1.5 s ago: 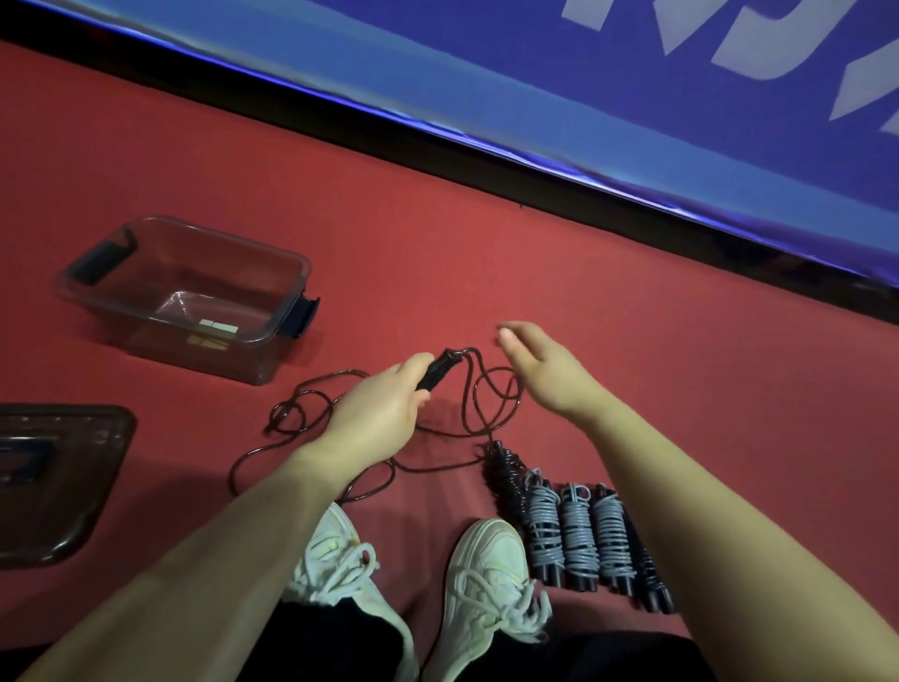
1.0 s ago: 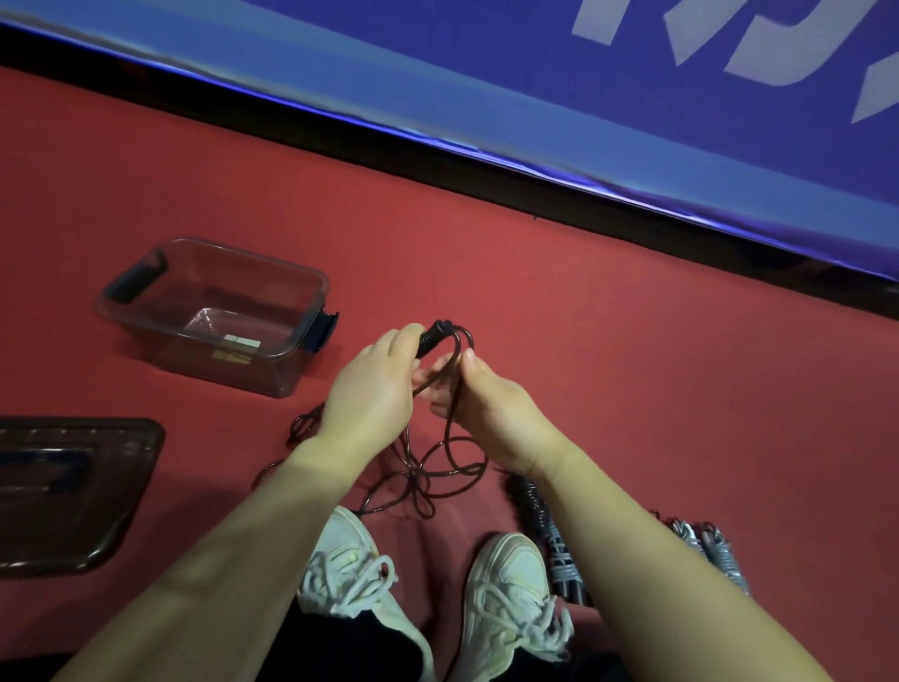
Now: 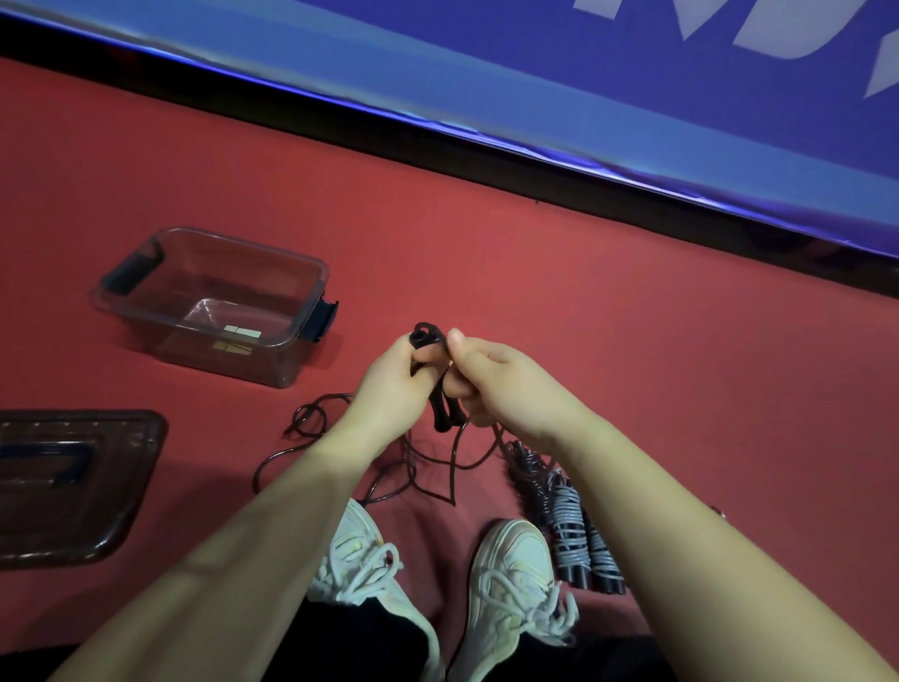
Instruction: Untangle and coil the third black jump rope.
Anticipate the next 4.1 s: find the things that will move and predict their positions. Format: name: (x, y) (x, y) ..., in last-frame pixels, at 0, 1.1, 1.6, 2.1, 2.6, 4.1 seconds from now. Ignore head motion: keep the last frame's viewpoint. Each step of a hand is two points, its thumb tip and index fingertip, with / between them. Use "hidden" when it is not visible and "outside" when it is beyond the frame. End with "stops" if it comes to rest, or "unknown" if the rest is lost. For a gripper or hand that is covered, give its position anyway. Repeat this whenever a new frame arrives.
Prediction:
black jump rope: (438, 382) (402, 347) (397, 342) (412, 352) (381, 342) (371, 333)
left hand: (432, 359)/(448, 355) (371, 318)/(386, 319) (369, 315)/(381, 310) (386, 327)/(395, 322) (356, 324)/(357, 311) (355, 299)/(361, 296)
right hand: (448, 331)/(415, 359) (453, 363)/(455, 333) (447, 355)/(437, 349) (468, 372)/(460, 366) (450, 368)/(454, 382) (413, 394)/(400, 393)

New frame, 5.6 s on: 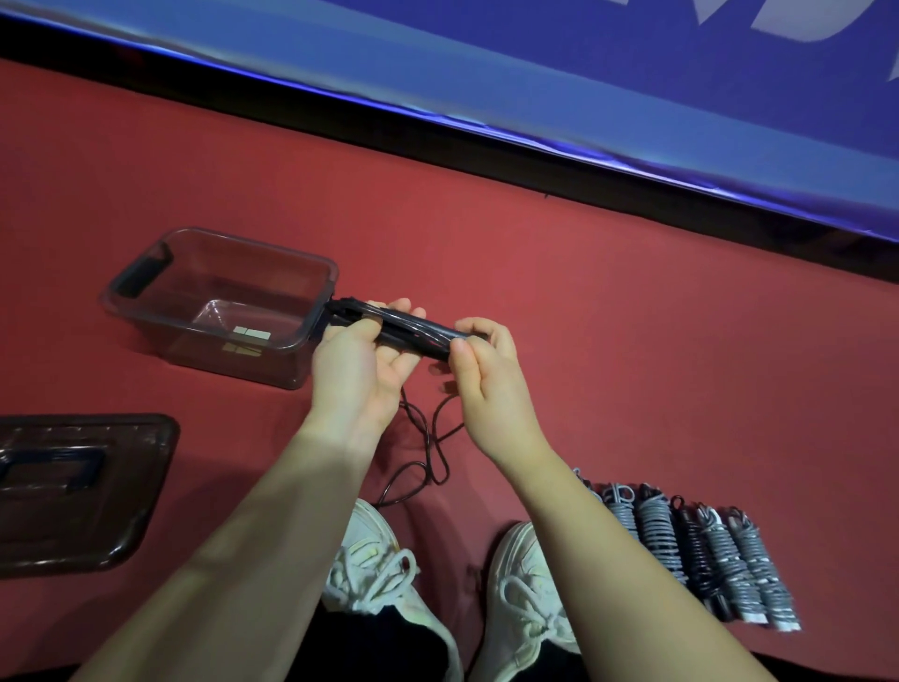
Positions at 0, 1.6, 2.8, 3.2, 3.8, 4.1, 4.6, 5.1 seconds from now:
black jump rope: (407, 330) (417, 455) (428, 456) (439, 467) (442, 478) (430, 467) (414, 410) (371, 362)
left hand: (385, 319)/(383, 303) (430, 437)/(456, 424) (459, 462)/(468, 454) (470, 474)/(474, 462) (468, 466)/(483, 452) (457, 462)/(473, 448) (441, 414)/(455, 397) (387, 349)/(393, 334)
right hand: (457, 339)/(436, 363) (455, 395)/(465, 415) (468, 354)/(443, 370) (469, 361)/(451, 369) (466, 369)/(455, 384) (476, 364)/(451, 372) (473, 359)/(457, 381) (504, 368)/(510, 393)

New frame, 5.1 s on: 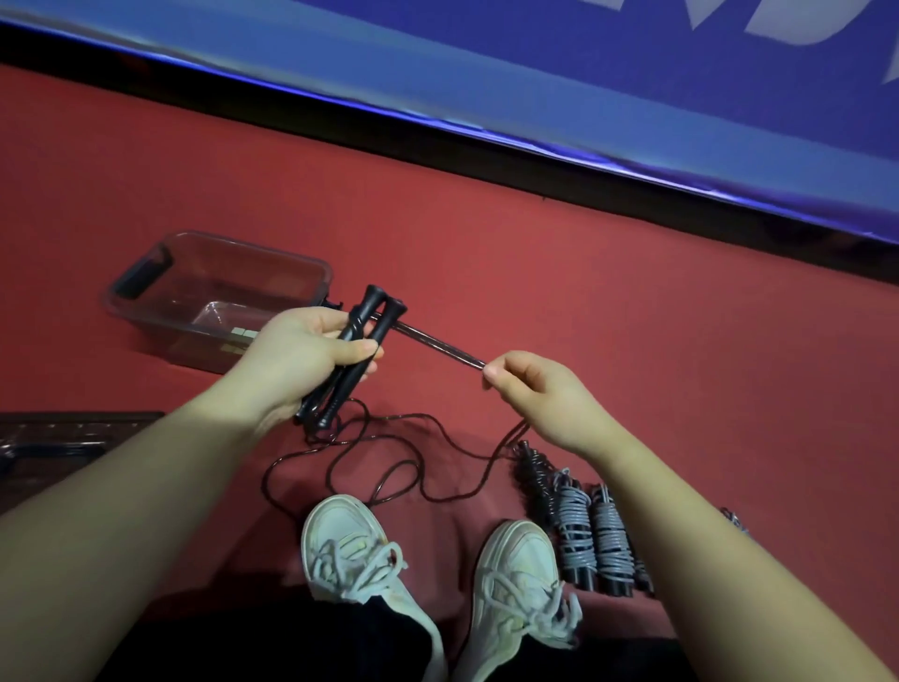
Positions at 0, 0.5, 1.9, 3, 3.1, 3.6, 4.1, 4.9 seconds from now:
black jump rope: (354, 361) (411, 360) (417, 282) (429, 365) (420, 315) (458, 316) (444, 303) (467, 355)
left hand: (370, 348)/(375, 334) (409, 374)/(406, 356) (439, 270)/(447, 267) (456, 340)/(468, 347) (443, 304)/(458, 290) (486, 312)/(504, 267) (456, 305)/(467, 272) (489, 367)/(471, 328)
right hand: (483, 368)/(489, 391) (507, 317)/(521, 312) (473, 349)/(486, 356) (443, 332)/(434, 317) (490, 308)/(462, 275) (538, 275)/(503, 286) (481, 322)/(488, 327) (495, 307)/(502, 316)

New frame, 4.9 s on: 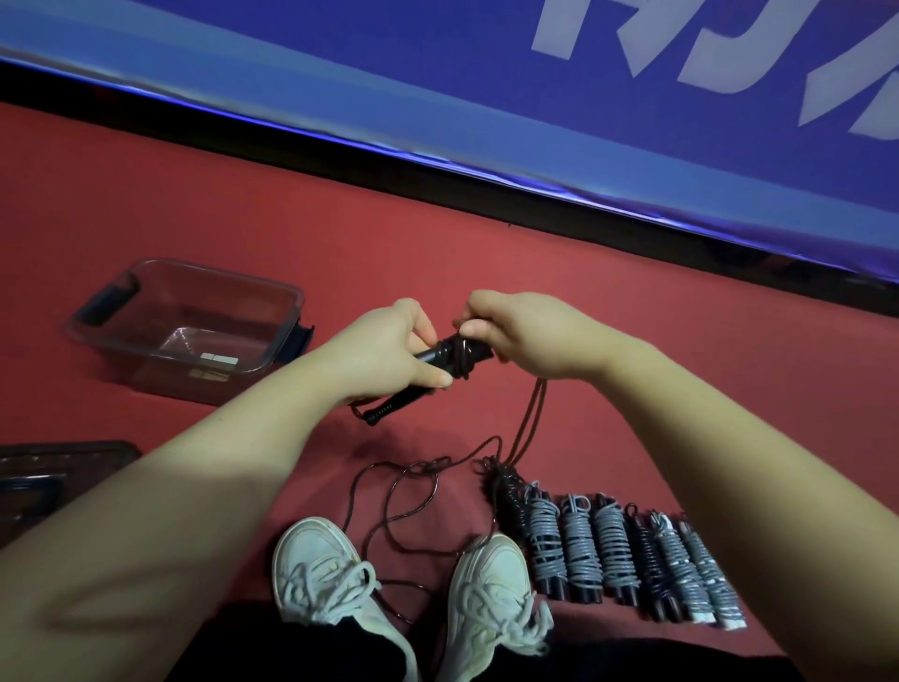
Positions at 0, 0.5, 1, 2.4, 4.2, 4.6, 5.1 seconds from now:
black jump rope: (433, 371) (437, 384) (448, 413) (374, 368) (437, 402) (384, 355) (316, 329)
left hand: (453, 382)/(436, 346) (444, 400)/(449, 394) (434, 437)/(448, 426) (365, 385)/(363, 357) (424, 427)/(445, 409) (382, 362)/(376, 326) (316, 347)/(319, 320)
right hand: (457, 326)/(464, 335) (472, 337)/(476, 354) (458, 380)/(470, 360) (402, 398)/(415, 393) (430, 389)/(443, 409) (417, 370)/(409, 382) (416, 386)/(407, 416)

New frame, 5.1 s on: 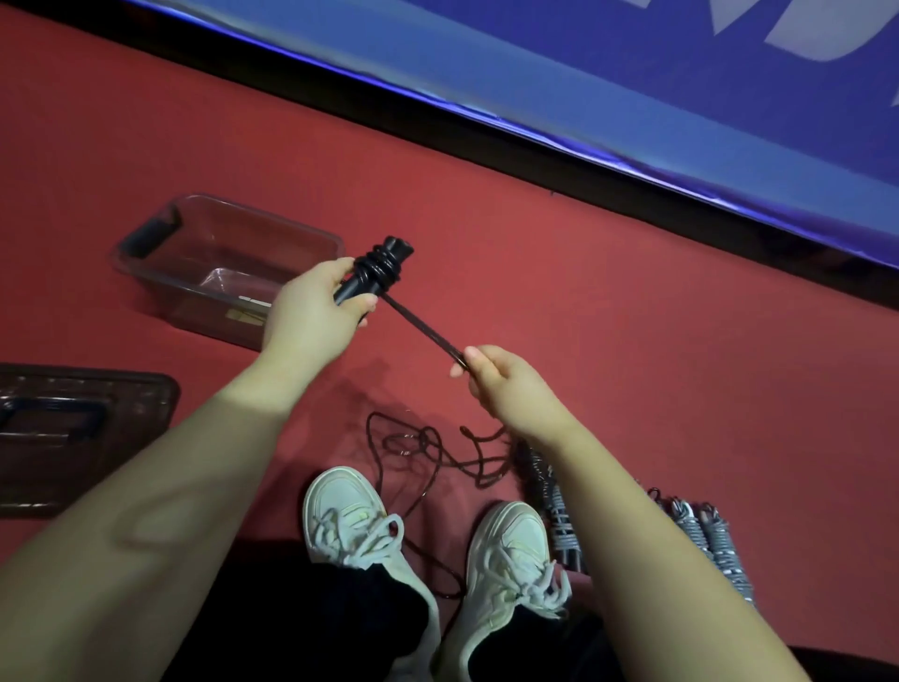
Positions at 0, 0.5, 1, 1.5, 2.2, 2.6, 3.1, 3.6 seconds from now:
black jump rope: (368, 278) (424, 364) (490, 391) (458, 311) (394, 227) (422, 165) (425, 51) (538, 65)
left hand: (366, 298)/(371, 270) (418, 371)/(414, 362) (472, 401)/(491, 380) (458, 328)/(443, 295) (392, 230)/(399, 229) (428, 160)/(434, 165) (442, 30)/(443, 49) (538, 76)/(537, 88)
right hand: (465, 348)/(454, 378) (420, 325)/(426, 311) (497, 346)/(501, 373) (455, 343)/(446, 360) (530, 369)/(519, 313) (388, 312)/(372, 309) (519, 350)/(517, 338) (485, 188)/(481, 158)

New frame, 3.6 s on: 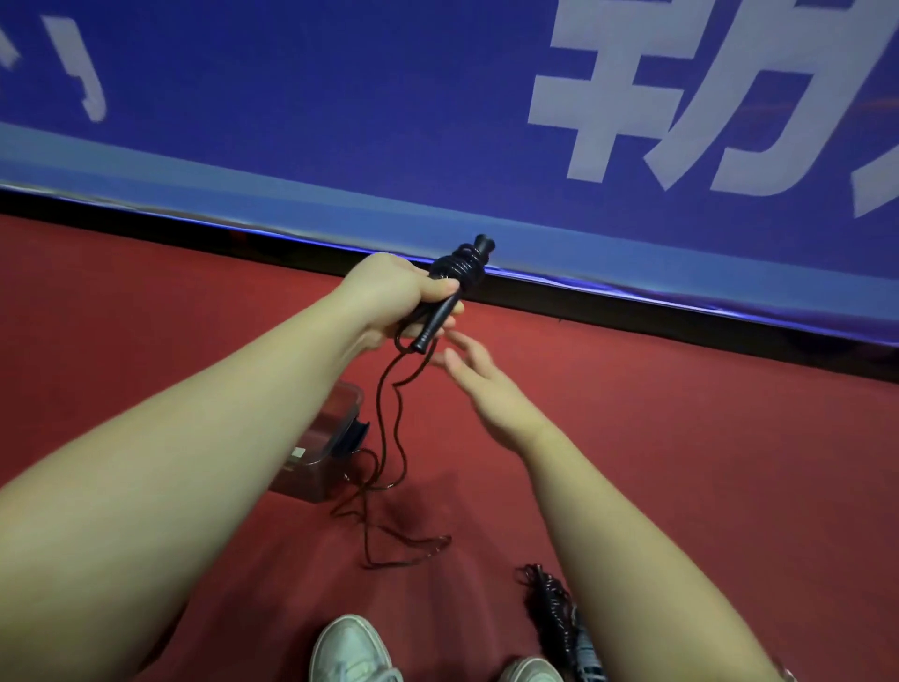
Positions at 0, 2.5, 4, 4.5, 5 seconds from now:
black jump rope: (452, 285) (476, 367) (499, 486) (487, 447) (475, 407)
left hand: (454, 290)/(454, 299) (444, 399)/(440, 416) (469, 446)/(463, 432) unknown
right hand: (440, 358)/(440, 334) (491, 382)/(497, 402) (480, 427)/(491, 416) unknown

